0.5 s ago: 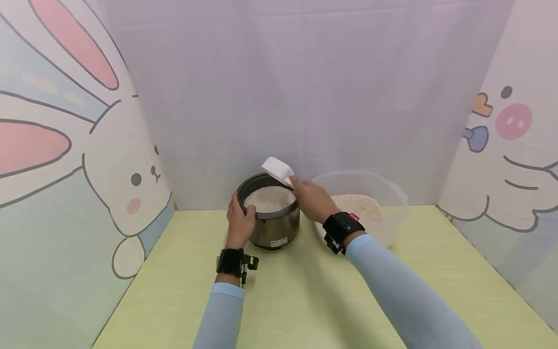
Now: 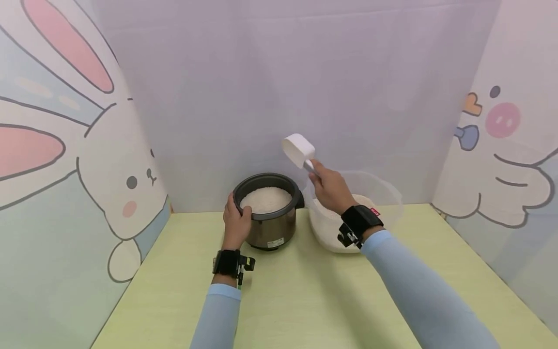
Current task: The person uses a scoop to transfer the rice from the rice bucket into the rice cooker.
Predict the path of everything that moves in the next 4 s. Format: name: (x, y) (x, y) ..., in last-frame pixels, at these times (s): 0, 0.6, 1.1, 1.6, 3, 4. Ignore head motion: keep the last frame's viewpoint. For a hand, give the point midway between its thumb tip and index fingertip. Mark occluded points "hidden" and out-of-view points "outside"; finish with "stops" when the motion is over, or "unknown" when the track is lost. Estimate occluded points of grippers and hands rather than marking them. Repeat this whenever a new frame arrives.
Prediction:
white plastic rice scoop: (299, 151) (361, 143) (408, 159) (422, 186) (401, 224) hidden
right hand: (313, 168) (367, 164) (409, 180) (419, 206) (407, 244) unknown

